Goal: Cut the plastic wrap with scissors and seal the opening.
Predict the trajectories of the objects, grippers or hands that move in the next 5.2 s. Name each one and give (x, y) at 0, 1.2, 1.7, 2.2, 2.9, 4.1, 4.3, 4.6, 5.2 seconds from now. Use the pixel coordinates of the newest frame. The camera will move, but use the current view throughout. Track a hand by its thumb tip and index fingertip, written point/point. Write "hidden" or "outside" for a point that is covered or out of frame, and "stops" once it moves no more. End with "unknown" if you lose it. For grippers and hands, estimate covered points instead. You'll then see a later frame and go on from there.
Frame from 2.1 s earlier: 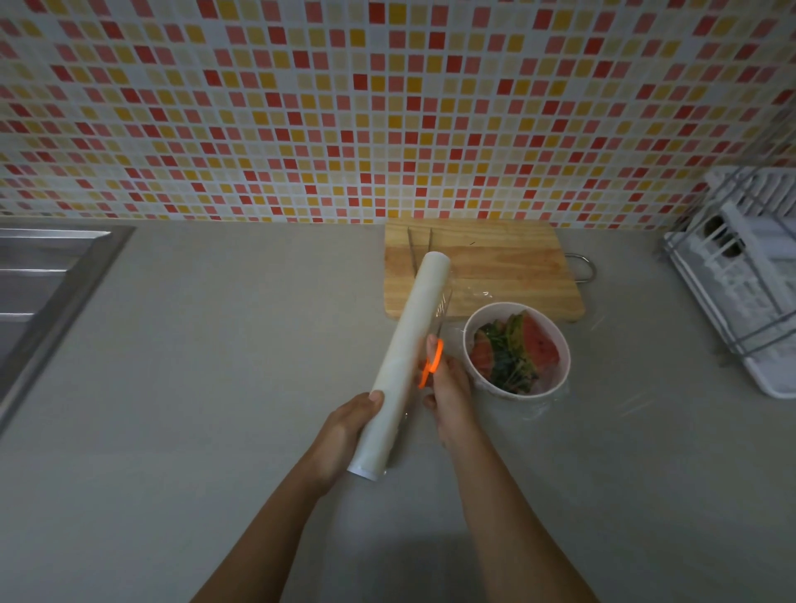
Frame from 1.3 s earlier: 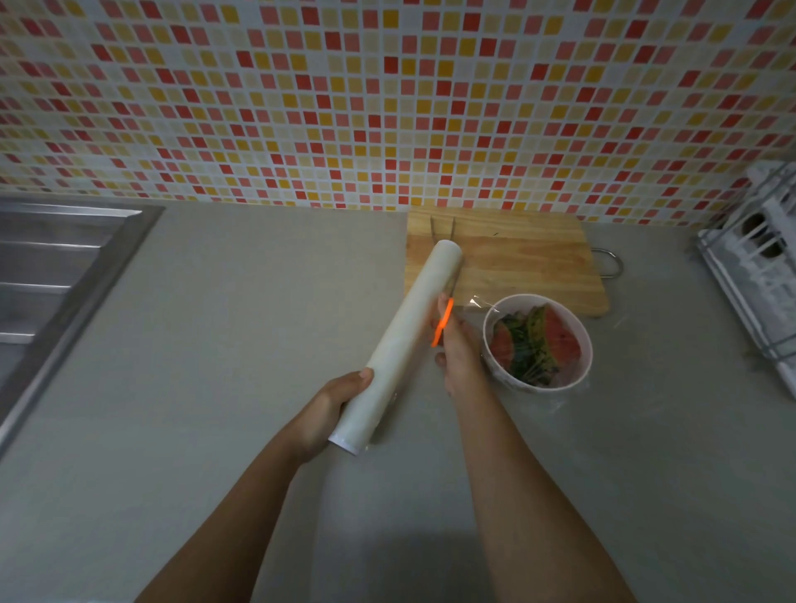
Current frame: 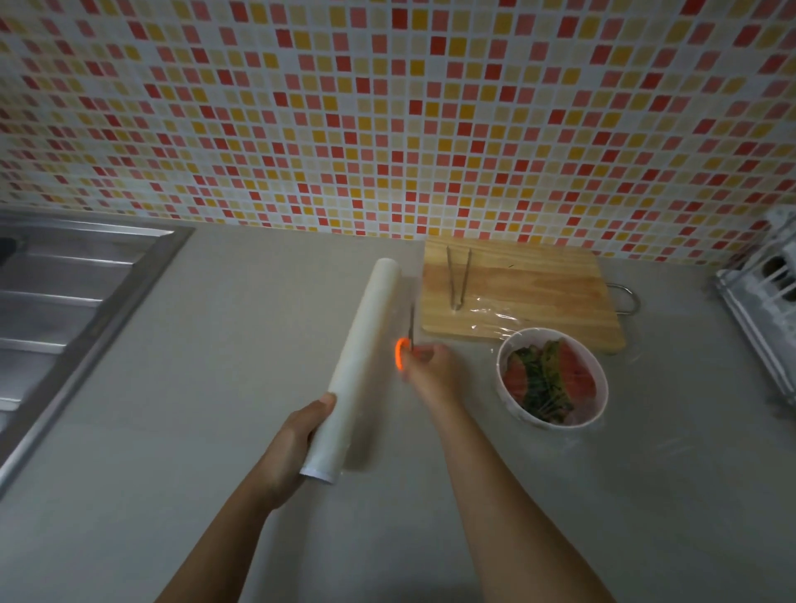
roll of plastic wrap: (354, 367) (350, 403) stops
orange-handled scissors: (407, 344) (394, 443) (415, 420) stops
white bowl of watermelon slices: (552, 379) (552, 379) (552, 379) (553, 377) (541, 413) stops
clear sheet of plastic wrap: (545, 372) (545, 372) (545, 372) (546, 373) (538, 412) stops
left hand: (339, 400)/(360, 419) (334, 447)/(332, 447) (349, 422)/(338, 396) (480, 375)/(518, 400) (489, 363)/(504, 380) (480, 338)/(490, 374) (492, 348)/(490, 381) (493, 343)/(495, 367) (495, 346)/(498, 364)
right hand: (400, 342)/(404, 358) (389, 454)/(406, 448) (595, 386)/(577, 389) (610, 332)/(562, 358) (613, 379)/(577, 399) (596, 347)/(577, 361) (604, 354)/(579, 363) (592, 347)/(559, 362) (581, 361)/(588, 343)

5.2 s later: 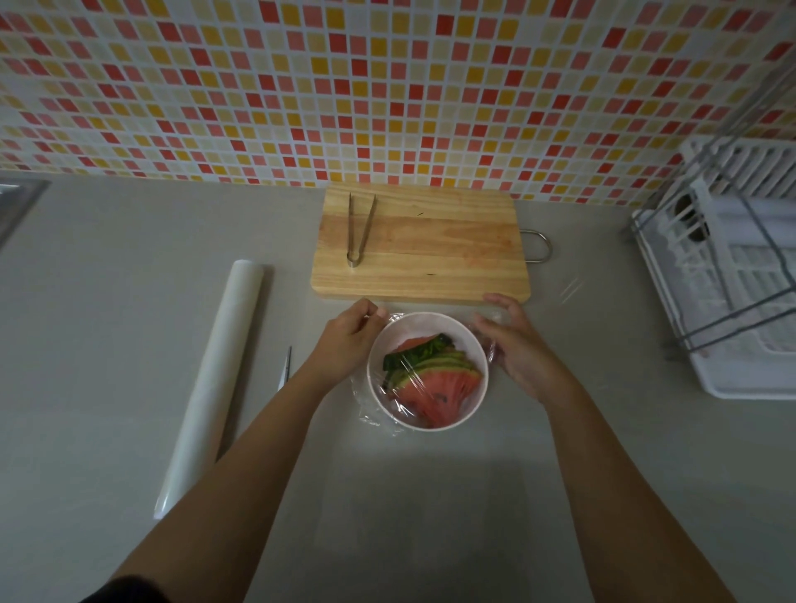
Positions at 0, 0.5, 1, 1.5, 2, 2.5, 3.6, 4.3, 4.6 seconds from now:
left hand: (382, 306)/(385, 325) (381, 299)/(384, 321) (381, 302)/(381, 318) (379, 304)/(378, 323) (382, 325)/(393, 331) (378, 332)/(372, 299) (322, 341)/(346, 341) (368, 368)/(382, 361) (320, 348)/(326, 337)
right hand: (469, 318)/(481, 298) (480, 323)/(479, 320) (462, 328)/(451, 311) (474, 307)/(452, 308) (498, 297)/(440, 319) (493, 298)/(439, 332) (507, 332)/(479, 330) (480, 338)/(454, 349) (515, 330)/(481, 316)

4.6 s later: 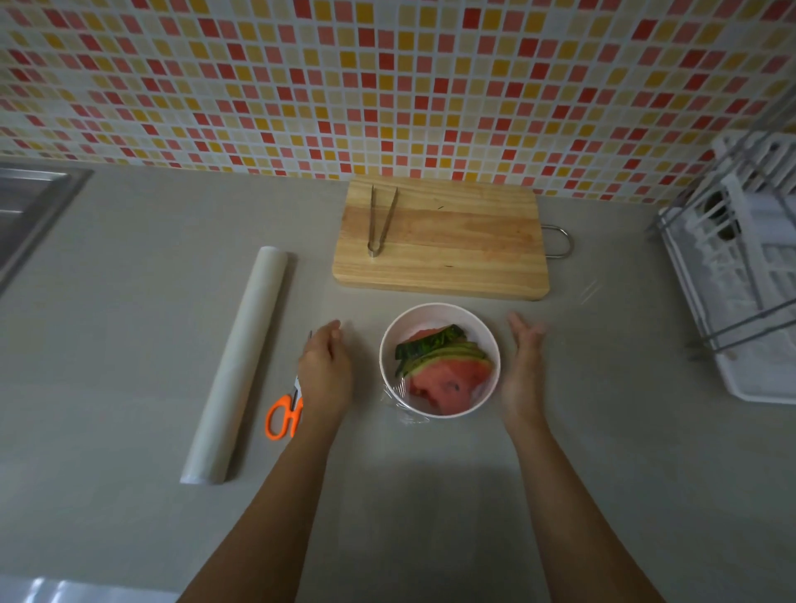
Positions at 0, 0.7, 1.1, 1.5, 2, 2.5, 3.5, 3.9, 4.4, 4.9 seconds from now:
left hand: (339, 333)/(344, 323) (373, 303)/(406, 312) (416, 297)/(437, 302) (423, 296)/(428, 320) (414, 275)/(448, 308) (381, 294)/(428, 316) (361, 313)/(377, 315) (371, 312)/(394, 310) (423, 289)/(449, 304) (426, 294)/(445, 291)
right hand: (532, 322)/(497, 308) (503, 298)/(461, 315) (475, 300)/(446, 298) (470, 296)/(450, 307) (513, 292)/(458, 303) (530, 348)/(472, 331) (533, 359)/(524, 353) (515, 333)/(499, 317) (494, 303)/(456, 307) (508, 324)/(487, 304)

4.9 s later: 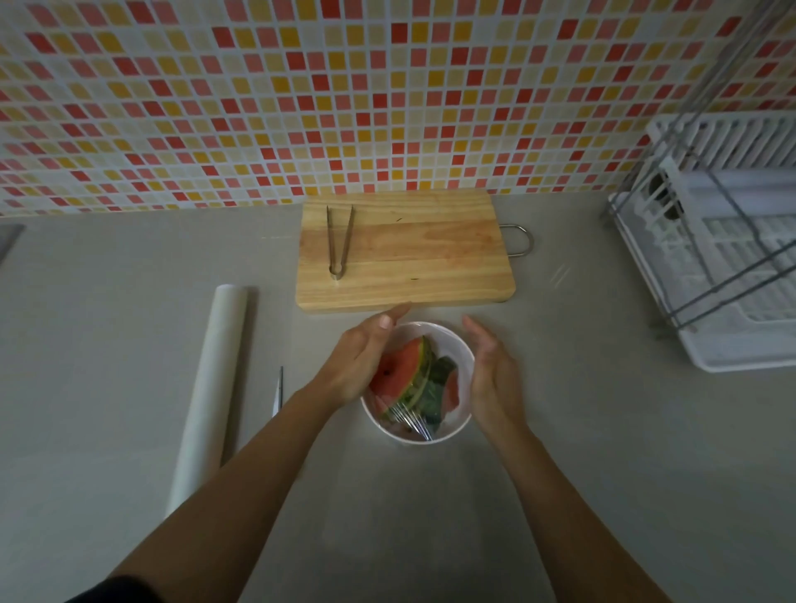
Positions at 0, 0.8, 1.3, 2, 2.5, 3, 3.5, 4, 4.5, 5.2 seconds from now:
white bowl of watermelon slices: (418, 382) (418, 383) (418, 382) (420, 379) (439, 383) (427, 397) (422, 391) (416, 391) (417, 379) (412, 376)
clear sheet of plastic wrap: (418, 382) (418, 383) (418, 382) (420, 379) (439, 383) (427, 397) (422, 391) (416, 391) (417, 379) (412, 376)
left hand: (392, 316)/(413, 307) (426, 345)/(418, 316) (363, 300)/(400, 308) (391, 300)/(429, 338) (436, 292)/(440, 334) (415, 317)/(422, 355) (404, 306)/(398, 293) (394, 302)/(381, 289) (344, 286)/(355, 281) (335, 348)/(370, 337)
right hand: (477, 336)/(455, 315) (445, 349)/(452, 329) (480, 339)/(462, 323) (454, 323)/(428, 339) (486, 337)/(455, 348) (462, 311)/(419, 341) (451, 298)/(421, 340) (450, 299)/(430, 356) (438, 307)/(433, 332) (462, 324)/(447, 319)

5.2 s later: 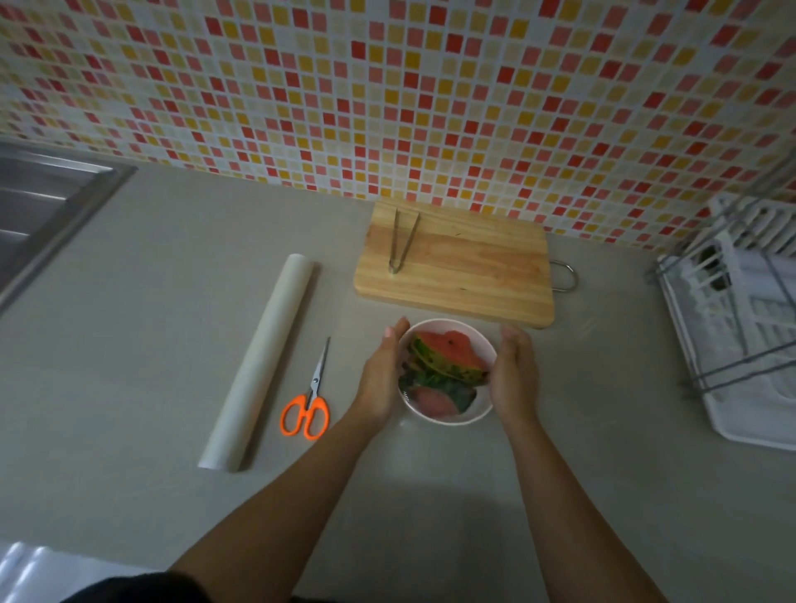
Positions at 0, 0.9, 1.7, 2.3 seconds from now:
left hand: (387, 329)/(416, 328) (413, 319)/(436, 339) (403, 317)/(401, 332) (390, 310)/(406, 334)
right hand: (503, 336)/(487, 330) (523, 345)/(483, 339) (538, 336)/(494, 347) (537, 342)/(509, 344)

